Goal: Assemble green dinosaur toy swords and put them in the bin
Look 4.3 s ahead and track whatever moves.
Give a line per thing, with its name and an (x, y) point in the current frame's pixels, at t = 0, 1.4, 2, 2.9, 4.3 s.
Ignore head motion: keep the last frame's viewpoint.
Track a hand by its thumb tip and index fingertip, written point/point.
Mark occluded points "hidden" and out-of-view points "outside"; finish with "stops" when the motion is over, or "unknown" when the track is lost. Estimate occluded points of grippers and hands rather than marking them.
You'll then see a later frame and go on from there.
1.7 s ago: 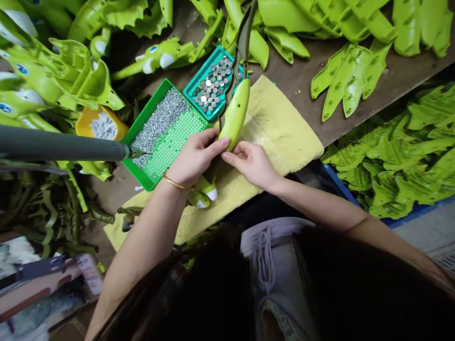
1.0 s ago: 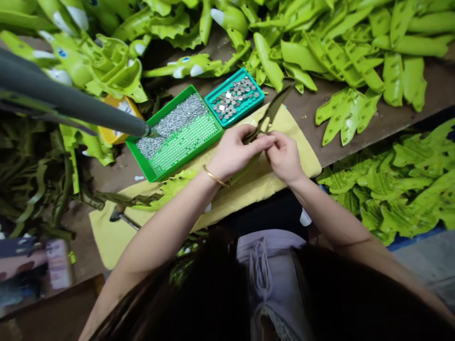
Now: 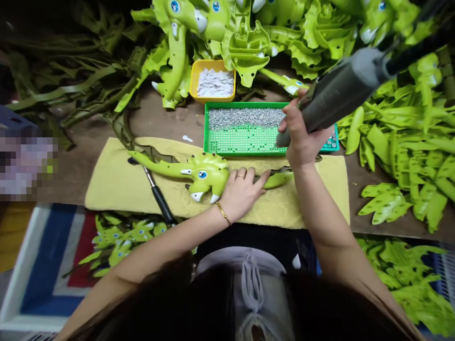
gray electric screwdriver: (338, 93) hidden (337, 111) (325, 165) (323, 144)
left hand: (263, 190)/(267, 170) (265, 187)/(268, 171) (255, 184)/(257, 173) stops

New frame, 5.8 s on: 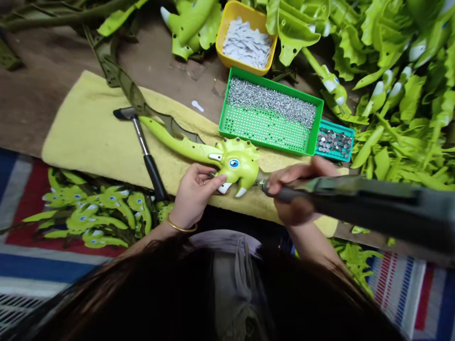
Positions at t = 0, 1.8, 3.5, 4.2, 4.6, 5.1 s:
green dinosaur toy sword: (239, 164) (251, 164) (251, 164) (252, 165) (251, 168) (241, 167)
gray electric screwdriver: (366, 203) (379, 115) hidden (357, 104) (311, 150) (289, 147)
left hand: (230, 177)/(213, 171) (242, 177)/(233, 172) (246, 192)/(232, 173) (245, 194)/(231, 176) (245, 192)/(236, 173) (240, 192)/(236, 175)
right hand: (309, 202)/(331, 151) (352, 119)/(365, 87) unknown

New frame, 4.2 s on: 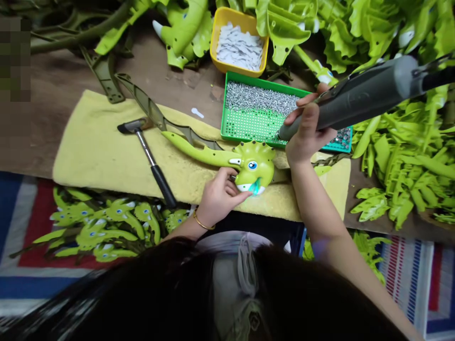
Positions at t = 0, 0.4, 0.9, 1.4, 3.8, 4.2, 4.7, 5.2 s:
green dinosaur toy sword: (256, 166) (255, 169) (245, 168) (248, 171) (260, 179) (263, 178) (249, 180) (234, 181)
gray electric screwdriver: (352, 99) (331, 141) (313, 145) (300, 130) (302, 119) (313, 63) (242, 93) (239, 88)
left hand: (252, 194)/(237, 178) (252, 192)/(241, 175) (247, 193)/(241, 176) (247, 192)/(242, 180) (222, 160)/(217, 158) (212, 152)/(204, 151) (212, 151)/(204, 150) (212, 151)/(200, 154)
right hand: (311, 110)/(323, 81) (298, 160)/(296, 102) (240, 164)/(250, 119) (227, 160)/(232, 122) (241, 125)/(252, 89) (256, 84)/(270, 56) (179, 90)/(195, 46) unknown

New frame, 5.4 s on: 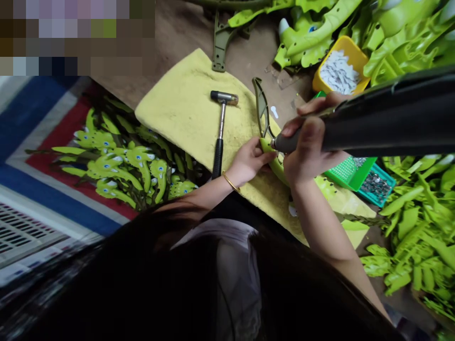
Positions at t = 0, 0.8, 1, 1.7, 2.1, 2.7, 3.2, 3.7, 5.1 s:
green dinosaur toy sword: (294, 192) (310, 210) (259, 207) (185, 132) (218, 134) (161, 149) (167, 191) (157, 186) (123, 180)
gray electric screwdriver: (373, 121) (397, 156) stops
small black-handled hammer: (220, 136) (220, 136) (220, 136) (220, 136) (220, 136) (223, 141) (251, 162) (239, 134) (278, 163)
small white plastic tab: hidden hidden hidden (242, 143) (237, 163) hidden hidden hidden hidden
left hand: (286, 153)/(269, 148) (285, 197)/(288, 183) (203, 208)/(242, 195) (180, 182)/(175, 180) (197, 180)/(206, 180) (148, 188)/(151, 189) (155, 218)/(144, 217) (149, 215)/(139, 213) (131, 201)/(118, 201)
right hand: (319, 115)/(326, 80) outside (356, 68)/(350, 69) (257, 140)/(256, 150) (240, 170)/(241, 176) (222, 169)/(227, 143) (252, 199)/(250, 175) (251, 161)/(251, 137) (275, 193)/(291, 168)

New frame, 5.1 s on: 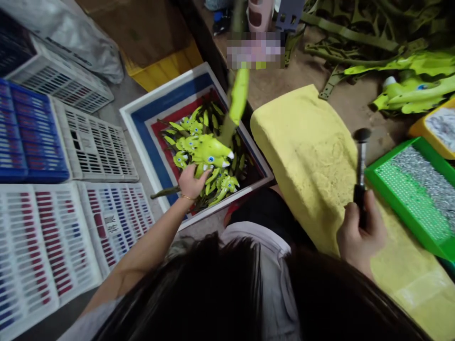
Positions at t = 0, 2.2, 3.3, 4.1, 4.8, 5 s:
small black-handled hammer: (360, 180) hidden (312, 153) stops
green dinosaur half shell: hidden outside (434, 288) (402, 253) (400, 251) (399, 253)
right hand: (346, 206)/(370, 191) outside outside outside (443, 261)/(432, 251) outside/(447, 250)

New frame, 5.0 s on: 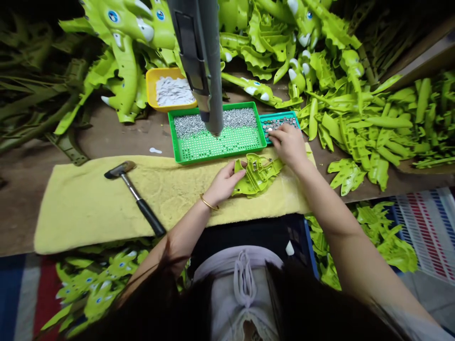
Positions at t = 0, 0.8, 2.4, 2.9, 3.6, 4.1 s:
green dinosaur half shell: (252, 176) (254, 175) (245, 186) (244, 186) stops
olive plastic blade piece: (69, 146) (69, 146) outside (20, 166) (64, 178) (110, 232)
left hand: (248, 170)/(248, 166) (249, 171)/(248, 165) (72, 137)/(64, 133) outside/(2, 183) (116, 155)/(101, 144) (147, 200)/(120, 196)
right hand: (271, 135)/(269, 134) (263, 165)/(259, 148) (254, 190)/(253, 188) unknown

